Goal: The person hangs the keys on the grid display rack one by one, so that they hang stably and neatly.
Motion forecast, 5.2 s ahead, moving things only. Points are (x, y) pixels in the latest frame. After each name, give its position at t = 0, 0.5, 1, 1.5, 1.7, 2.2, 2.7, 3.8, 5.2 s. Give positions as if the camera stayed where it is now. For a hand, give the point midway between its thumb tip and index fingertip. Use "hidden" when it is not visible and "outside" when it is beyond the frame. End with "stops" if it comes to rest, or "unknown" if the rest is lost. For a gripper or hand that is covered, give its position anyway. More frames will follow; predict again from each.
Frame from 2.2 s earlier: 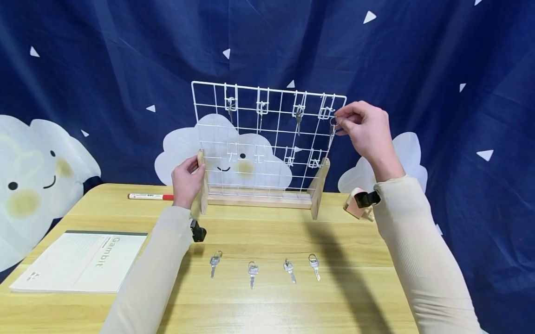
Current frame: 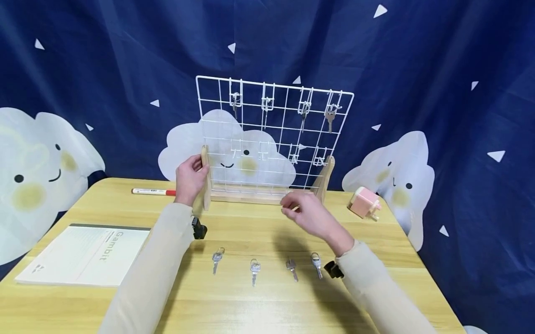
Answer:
metal key with ring: (217, 259) (217, 259) (217, 259) (216, 260) (216, 259) (221, 251) (228, 232) (235, 193) (233, 166)
right hand: (279, 209) (240, 235) (221, 247) (219, 252) (220, 253) (220, 244) (227, 224) (234, 183) (232, 155)

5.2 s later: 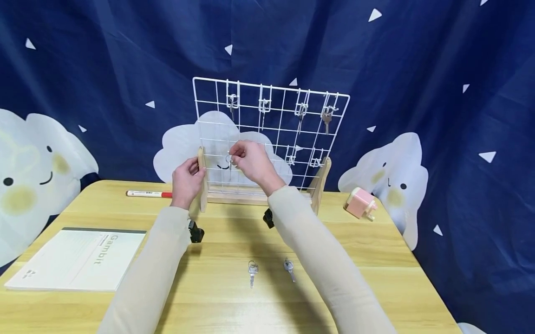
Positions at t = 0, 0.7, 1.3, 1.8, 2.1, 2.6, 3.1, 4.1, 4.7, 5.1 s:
right hand: (229, 156) (233, 157) (238, 168) (244, 188) (251, 198) (257, 223) (257, 243) (249, 267) (252, 266) (253, 264)

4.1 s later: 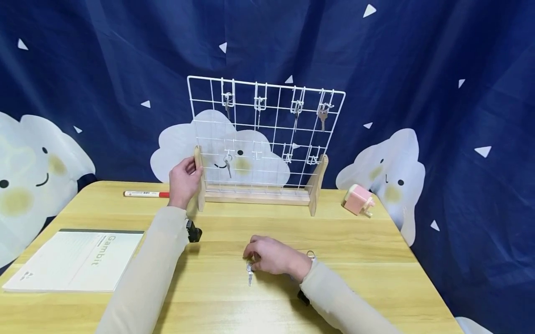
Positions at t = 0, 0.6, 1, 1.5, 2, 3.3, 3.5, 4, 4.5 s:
metal key with ring: (250, 271) (250, 271) (250, 271) (255, 260) (259, 243) (260, 195) (258, 188) (256, 172) (258, 168)
right hand: (246, 266) (249, 265) (250, 263) (252, 253) (257, 237) (260, 186) (258, 180) (257, 164) (259, 159)

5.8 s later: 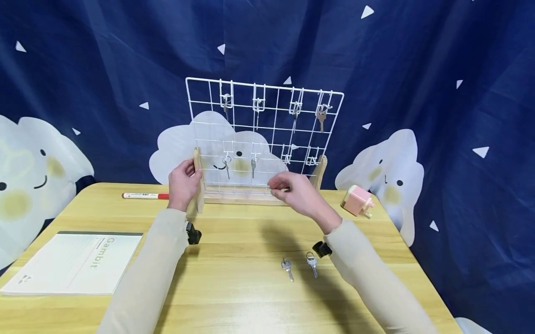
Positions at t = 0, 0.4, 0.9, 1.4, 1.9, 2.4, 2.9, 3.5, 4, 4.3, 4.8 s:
metal key with ring: (288, 268) (288, 268) (288, 268) (288, 268) (286, 267) (286, 267) (288, 260) (287, 242) (289, 232) (288, 225) (290, 212)
right hand: (268, 189) (282, 212) (285, 245) (283, 257) (281, 260) (283, 260) (286, 251) (287, 238) (289, 227) (288, 219) (290, 206)

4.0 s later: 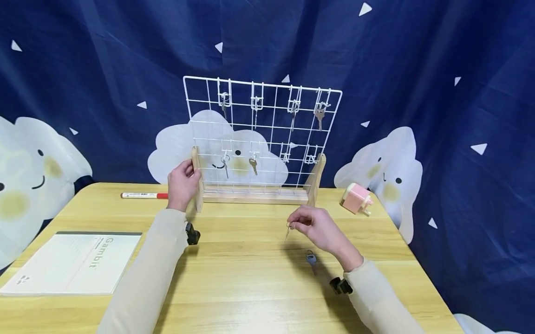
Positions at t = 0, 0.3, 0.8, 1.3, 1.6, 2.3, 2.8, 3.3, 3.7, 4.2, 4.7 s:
metal key with ring: (288, 230) (287, 223) (289, 211) (288, 201) (289, 195) (287, 173) (287, 168) stops
right hand: (288, 226) (287, 217) (289, 204) (289, 193) (289, 186) (289, 166) (289, 159) (289, 160) (293, 157) (302, 177) (306, 220)

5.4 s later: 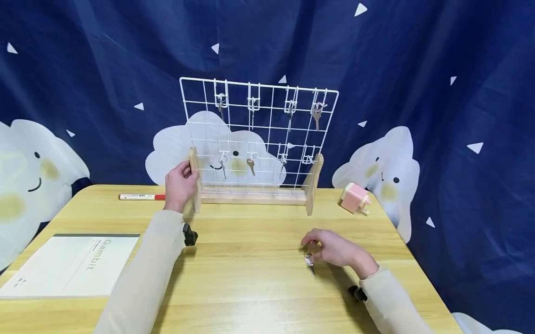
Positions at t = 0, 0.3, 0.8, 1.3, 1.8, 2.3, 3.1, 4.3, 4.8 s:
metal key with ring: (309, 262) (309, 262) (308, 261) (309, 263) (309, 266) (308, 262) (306, 242) (307, 210) (312, 194)
right hand: (305, 254) (306, 257) (307, 256) (308, 257) (309, 257) (308, 252) (307, 232) (308, 201) (313, 182)

